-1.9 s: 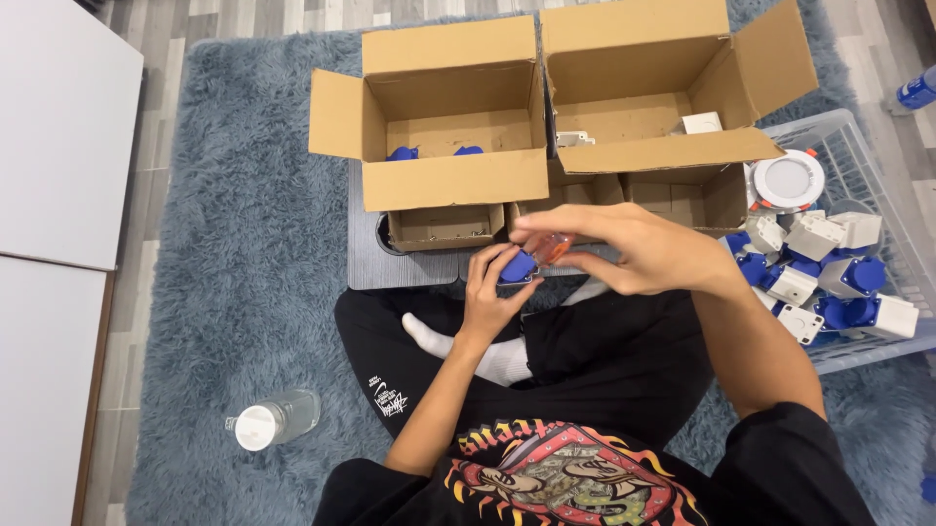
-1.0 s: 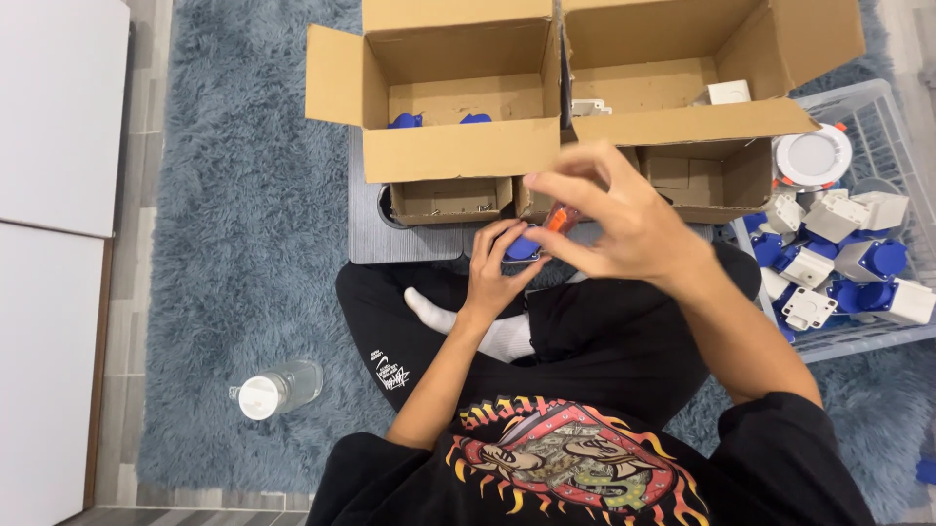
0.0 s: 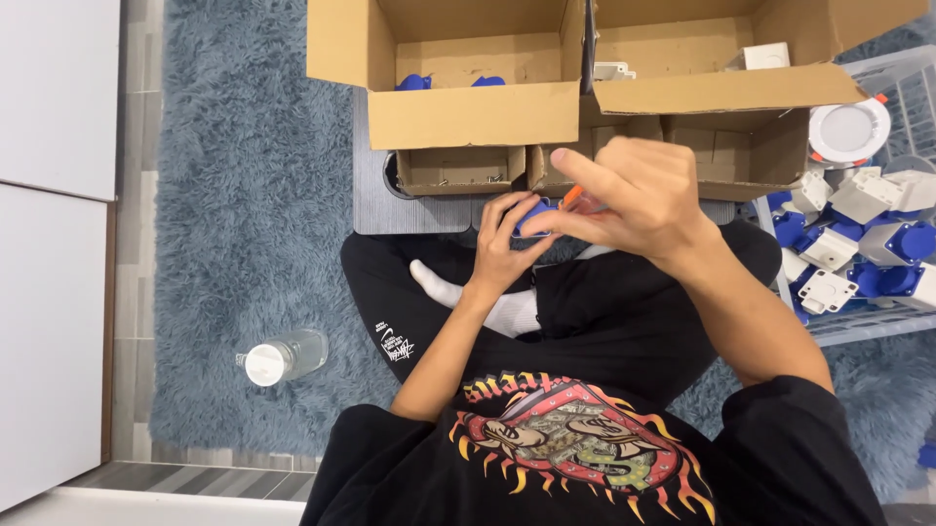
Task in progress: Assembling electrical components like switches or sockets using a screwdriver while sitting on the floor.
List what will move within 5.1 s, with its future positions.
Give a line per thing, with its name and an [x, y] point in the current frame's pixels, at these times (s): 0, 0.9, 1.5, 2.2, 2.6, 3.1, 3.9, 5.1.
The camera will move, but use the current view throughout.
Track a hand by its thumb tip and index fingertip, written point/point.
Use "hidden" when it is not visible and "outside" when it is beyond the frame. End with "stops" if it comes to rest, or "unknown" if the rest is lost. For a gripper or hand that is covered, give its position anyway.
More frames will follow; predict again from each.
orange-handled screwdriver: [572, 197] [578, 207] [576, 207] [580, 218] [589, 176] [537, 153] [559, 168] [635, 175]
left hand: [557, 231]/[538, 196] [558, 233]/[536, 200] [559, 234]/[537, 202] [557, 235]/[536, 206] [557, 237]/[537, 203] [560, 255]/[525, 208] [544, 295]/[524, 263] [489, 163]/[484, 153]
right hand: [531, 215]/[547, 157] [548, 221]/[553, 167] [578, 231]/[555, 180] [557, 220]/[596, 175] [598, 182]/[667, 150] [545, 162]/[573, 138] [567, 173]/[599, 146] [667, 179]/[724, 168]

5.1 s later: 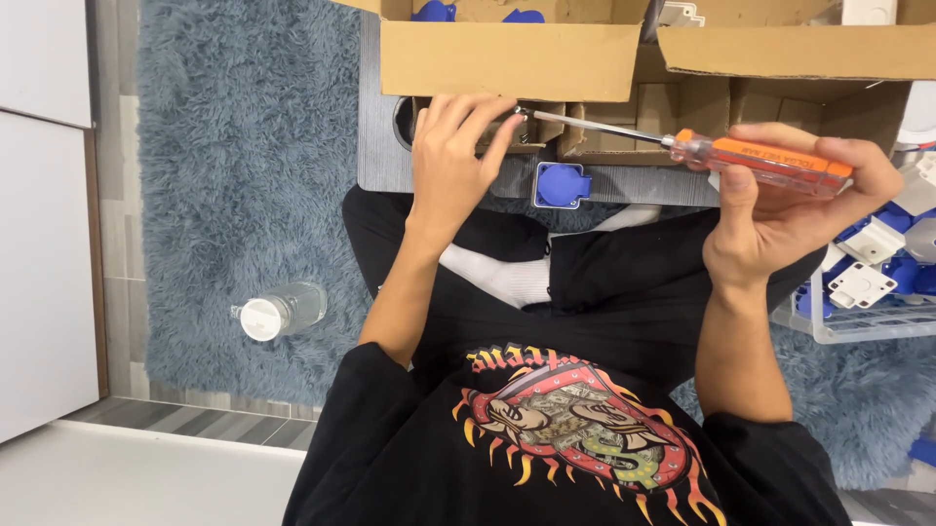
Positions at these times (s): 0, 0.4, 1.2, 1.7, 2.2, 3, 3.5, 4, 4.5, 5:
orange-handled screwdriver: [702, 150] [704, 153] [729, 181] [772, 184] [773, 186] [769, 168] [735, 116] [692, 97] [673, 98] [665, 100]
small metal screw: [521, 111] [519, 116] [545, 174] [549, 178] [552, 182] [568, 182] [600, 166] [602, 160] [605, 165] hidden
left hand: [516, 117]/[512, 104] [512, 121]/[515, 115] [550, 154]/[550, 148] [548, 180]/[547, 173] [557, 189]/[555, 179] [574, 190]/[570, 179] [589, 215]/[551, 163] [584, 204]/[548, 161] [590, 208]/[556, 165] [593, 209]/[558, 167]
right hand: [742, 159]/[822, 153] [746, 162]/[826, 153] [773, 191]/[869, 155] [875, 191]/[839, 171] [878, 194]/[841, 171] [835, 159]/[817, 145] [736, 109]/[876, 47] [666, 113]/[746, 42] [642, 107]/[688, 70] [628, 113]/[683, 92]

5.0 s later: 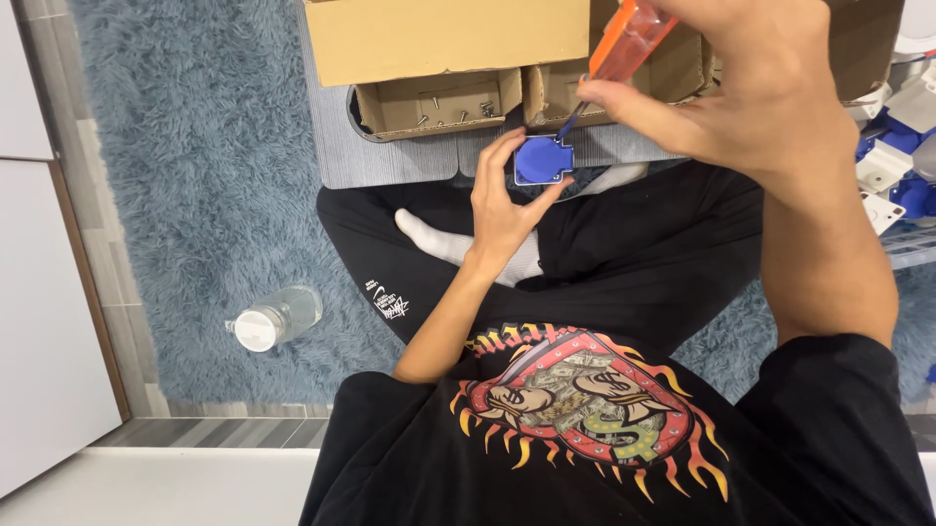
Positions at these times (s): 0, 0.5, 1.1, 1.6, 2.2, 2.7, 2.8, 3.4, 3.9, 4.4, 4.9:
orange-handled screwdriver: [617, 53] [620, 60] [618, 79] [618, 76] [620, 77] [615, 83] [618, 85] [614, 85] [603, 112] [618, 118] [611, 122]
right hand: [578, 72]/[636, 40] [562, 57]/[655, 10] [619, 98]/[592, 8] [552, 82]/[599, 3] [630, 98]/[594, 8] [555, 89]/[601, 22] [547, 87]/[604, 18] [626, 98]/[580, 21] [535, 126]/[578, 59] [648, 118]/[591, 83] [593, 96]/[612, 97]

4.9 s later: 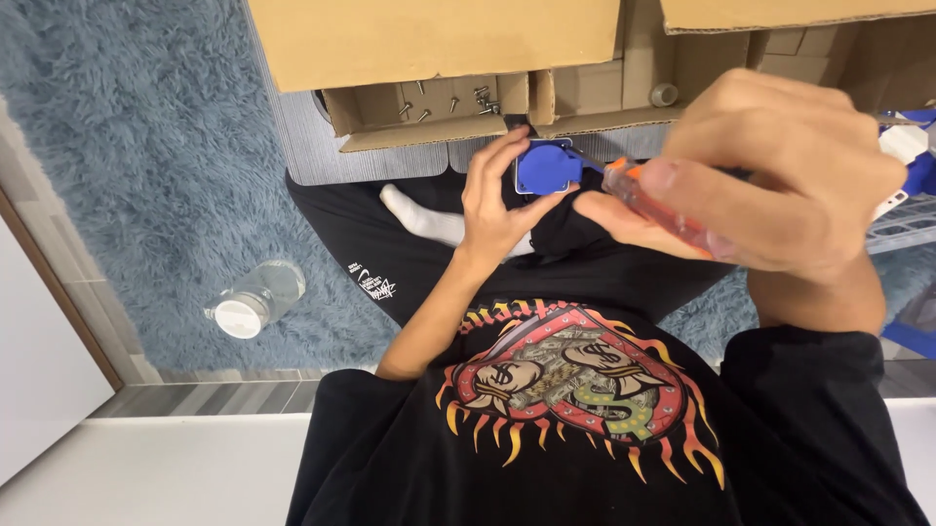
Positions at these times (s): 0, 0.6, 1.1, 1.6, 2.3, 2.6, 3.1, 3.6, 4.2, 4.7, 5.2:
orange-handled screwdriver: [646, 196] [669, 233] [641, 174] [727, 200] [551, 122] [688, 143] [772, 194] [761, 217] [750, 215] stops
blue and white socket: [547, 167] [546, 167] [547, 169] [543, 170] [535, 173] [530, 178] [517, 174] [527, 168] stops
small metal screw: hidden hidden hidden hidden hidden [464, 114] [549, 167] [544, 214] [538, 218] [536, 219] [545, 232]
left hand: [572, 185]/[523, 143] [573, 184]/[524, 142] [569, 187]/[524, 144] [575, 190]/[525, 148] [529, 194]/[509, 151] [535, 198]/[503, 163] [550, 186]/[494, 181] [560, 236]/[538, 200] [535, 225]/[541, 206] [531, 227]/[542, 211] [539, 240]/[545, 226]
right hand: [626, 156]/[652, 168] [675, 203]/[637, 181] [577, 187]/[690, 110] [846, 239]/[773, 172] [581, 139]/[654, 110] [766, 147]/[819, 133] [889, 213]/[828, 193] [877, 225]/[853, 206] [860, 218]/[842, 198] [857, 213]/[839, 193] [855, 211]/[816, 185]

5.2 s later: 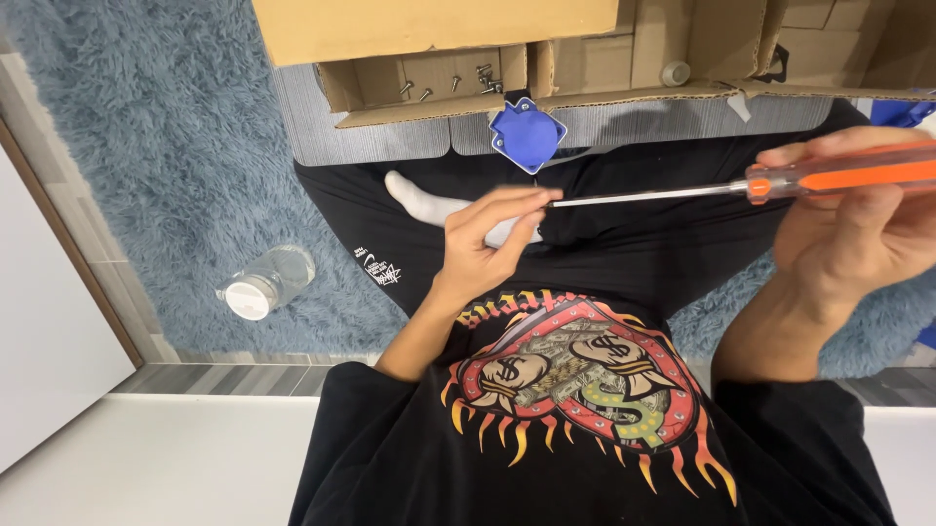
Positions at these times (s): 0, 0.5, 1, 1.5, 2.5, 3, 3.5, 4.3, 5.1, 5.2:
orange-handled screwdriver: [768, 183] [789, 129] [742, 88] [690, 98] [670, 68] [669, 107] [669, 137] [680, 123] [657, 109] [651, 109]
small metal screw: [546, 205] [576, 141] [577, 130] [581, 130] hidden hidden hidden hidden hidden hidden
left hand: [539, 214]/[545, 198] [557, 169]/[495, 120] [561, 150]/[500, 110] stops
right hand: [889, 177]/[845, 153] [895, 125]/[850, 73] [743, 96]/outside [614, 115]/[748, 4] [605, 78]/outside [572, 157]/[689, 12] [612, 136]/[642, 82] [697, 127]/[653, 69] [540, 146]/[651, 10] [547, 148]/[639, 23]

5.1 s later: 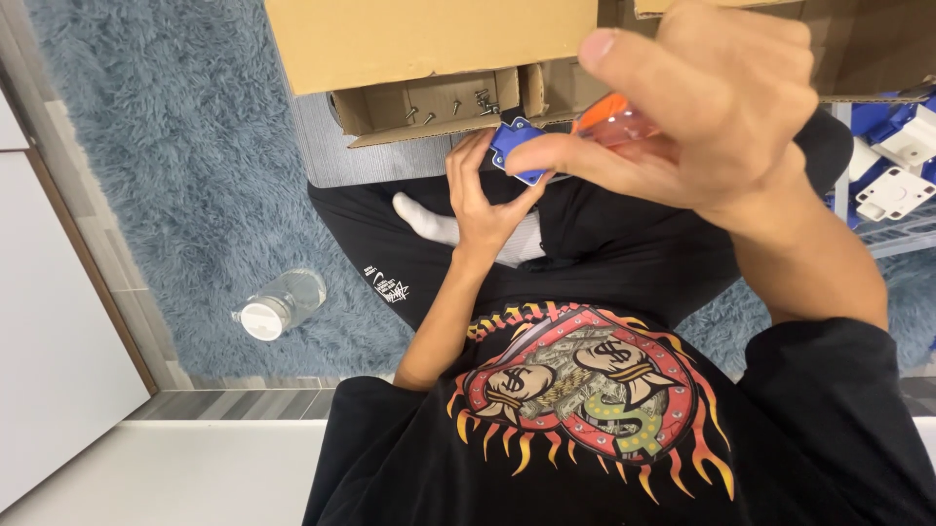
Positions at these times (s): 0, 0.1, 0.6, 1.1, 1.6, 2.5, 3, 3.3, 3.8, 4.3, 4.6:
orange-handled screwdriver: [608, 123] [602, 123] [607, 138] [609, 141] [604, 160] [598, 151] [610, 168] [606, 150] [693, 160] [577, 102] [540, 83]
blue and white socket: [519, 148] [521, 146] [525, 150] [523, 149] [525, 150] [525, 152] [529, 155] [528, 156] stops
left hand: [546, 169]/[489, 134] [543, 170]/[489, 135] [549, 167]/[491, 135] [545, 171]/[490, 136] [549, 167]/[490, 135] [546, 170]/[490, 136] [554, 171]/[492, 140] [554, 171]/[490, 146] [554, 174]/[486, 148] [571, 185]/[487, 161] [569, 183]/[493, 167]
right hand: [513, 160]/[594, 43] [518, 160]/[583, 53] [604, 160]/[582, 95] [518, 157]/[592, 74] [636, 153]/[573, 124] [552, 180]/[573, 101] [604, 157]/[591, 139] [553, 152]/[638, 88] [750, 168]/[738, 122] [604, 120]/[631, 69] [583, 100]/[626, 25]

